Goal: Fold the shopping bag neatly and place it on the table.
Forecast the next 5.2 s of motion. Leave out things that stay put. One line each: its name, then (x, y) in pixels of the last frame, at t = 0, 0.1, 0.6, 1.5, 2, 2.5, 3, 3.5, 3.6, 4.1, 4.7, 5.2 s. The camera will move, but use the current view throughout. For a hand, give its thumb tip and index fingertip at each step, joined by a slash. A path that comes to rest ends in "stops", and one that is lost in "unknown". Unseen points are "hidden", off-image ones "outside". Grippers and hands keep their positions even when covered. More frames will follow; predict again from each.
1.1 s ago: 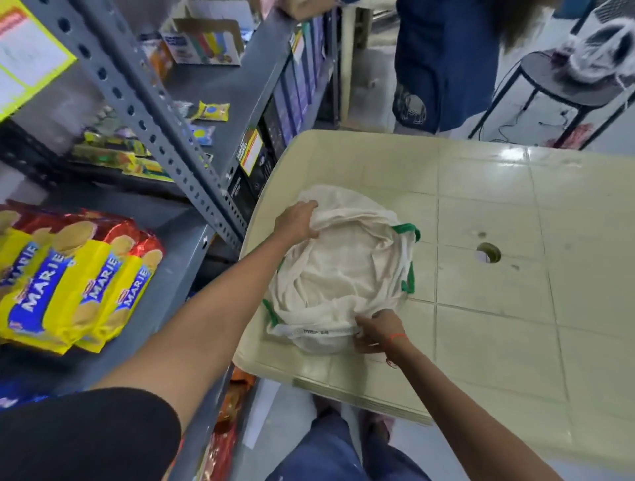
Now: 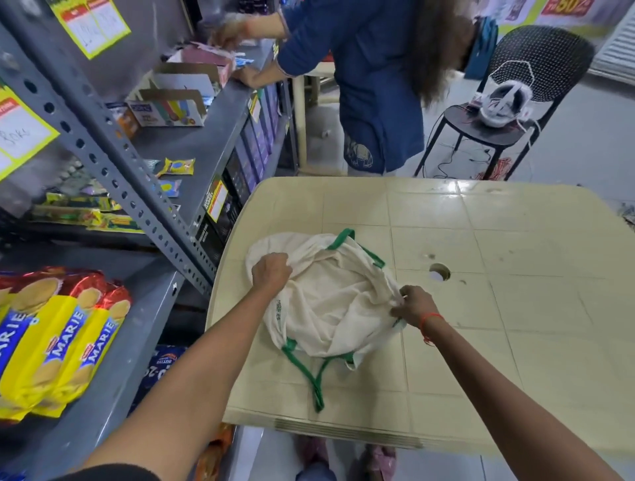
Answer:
cream cloth shopping bag with green handles: (332, 298) (339, 293) (344, 265) (364, 211) (368, 160) (370, 232) (372, 316) (367, 295) (365, 296) (365, 302) (374, 320) (378, 320)
left hand: (288, 263)/(282, 261) (275, 242)/(271, 247) (254, 191)/(238, 192) (252, 134)/(242, 139) (167, 21)/(187, 38) (206, 242)/(214, 252) (241, 289)/(246, 292) (274, 247)/(263, 258) (283, 268)/(261, 280) (286, 315)/(274, 319) (305, 316)/(277, 325) (325, 268)/(316, 262)
right hand: (395, 311)/(398, 301) (416, 297)/(417, 292) (484, 219)/(481, 212) (492, 148)/(496, 143) (577, 83)/(561, 53) (524, 221)/(518, 230) (484, 271)/(483, 283) (448, 252)/(459, 256) (431, 269)/(446, 264) (434, 355)/(424, 336) (415, 318)/(412, 306) (390, 350)/(393, 320)

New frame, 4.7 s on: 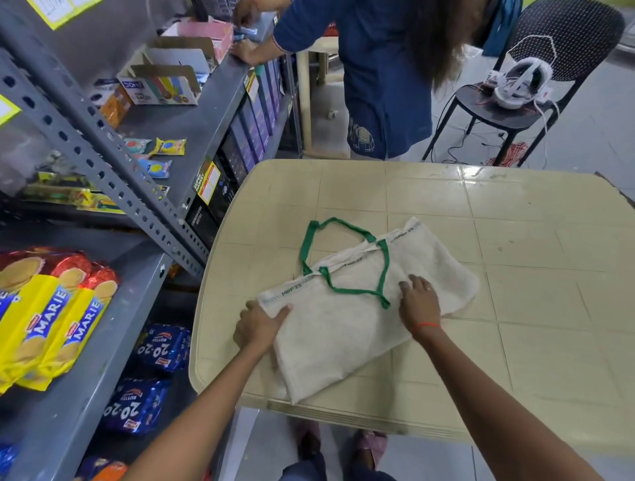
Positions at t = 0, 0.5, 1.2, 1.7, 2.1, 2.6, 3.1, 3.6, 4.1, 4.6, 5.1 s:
cream cloth shopping bag with green handles: (362, 307) (366, 307) (366, 304) (342, 293) (340, 302) (345, 297) (354, 269) (368, 263) (360, 288) (354, 288) (355, 280)
left hand: (292, 301)/(265, 309) (316, 254)/(308, 248) (285, 302)/(284, 284) (256, 341)/(247, 335) (253, 393)/(265, 363) (284, 341)/(282, 330) (334, 242)/(339, 232) (336, 290)/(340, 259) (318, 298)/(313, 300) (330, 256)/(337, 256) (340, 302)/(347, 273)
right hand: (404, 306)/(402, 295) (377, 338)/(382, 308) (313, 371)/(332, 357) (338, 352)/(335, 338) (334, 404)/(336, 397) (321, 384)/(332, 368) (393, 265)/(401, 263) (363, 305)/(379, 284) (373, 314)/(377, 328) (384, 294)/(386, 277) (346, 305)/(366, 274)

